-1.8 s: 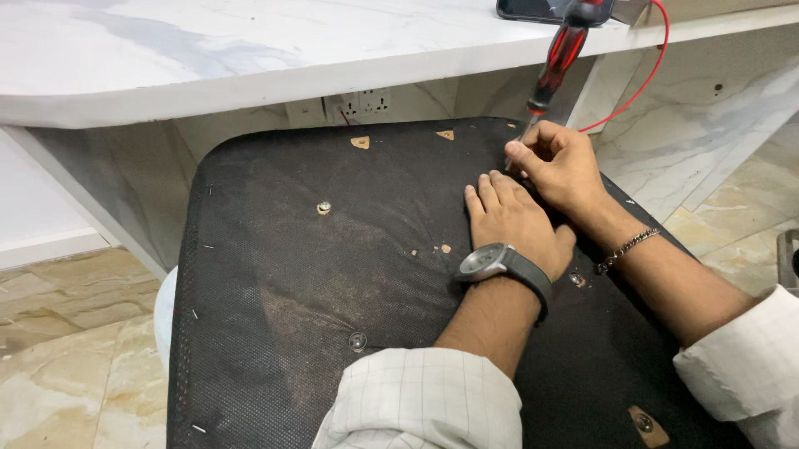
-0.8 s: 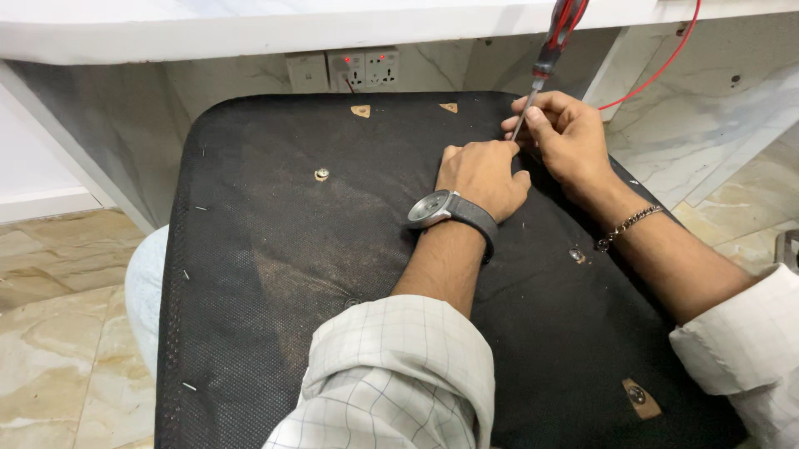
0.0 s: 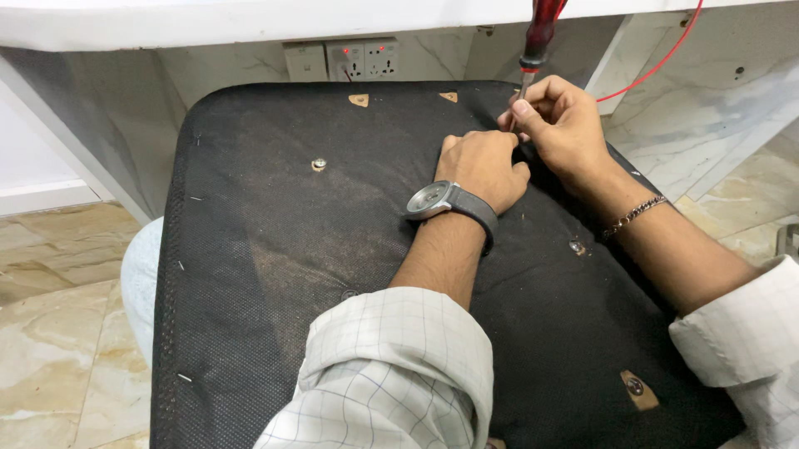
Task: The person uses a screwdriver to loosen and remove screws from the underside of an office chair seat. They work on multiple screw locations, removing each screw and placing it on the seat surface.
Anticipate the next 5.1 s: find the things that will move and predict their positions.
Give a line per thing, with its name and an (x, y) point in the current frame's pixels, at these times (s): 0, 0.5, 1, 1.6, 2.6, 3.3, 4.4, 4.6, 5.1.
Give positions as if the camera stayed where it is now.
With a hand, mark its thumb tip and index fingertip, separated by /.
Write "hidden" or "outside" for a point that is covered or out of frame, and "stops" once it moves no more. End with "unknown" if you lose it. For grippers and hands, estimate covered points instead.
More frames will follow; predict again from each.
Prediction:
red and black screwdriver: (534, 52) (533, 49) (543, 50) (543, 54) (552, 48) (543, 47) (555, 53) (556, 53) (550, 50)

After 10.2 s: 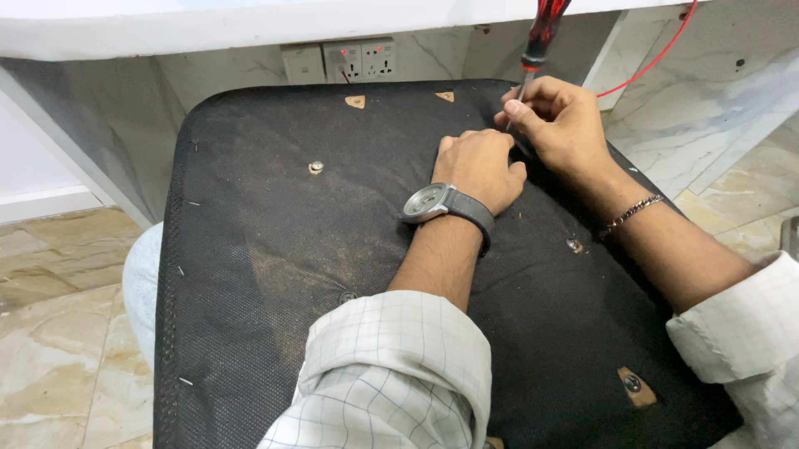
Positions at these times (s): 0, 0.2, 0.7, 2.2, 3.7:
red and black screwdriver: (536, 50) (531, 49) (549, 46) (559, 53) (550, 49)
right hand: (511, 105)/(514, 111) (515, 99)/(504, 105) (519, 102)/(525, 107) (514, 97)/(513, 106) (521, 92)/(510, 95)

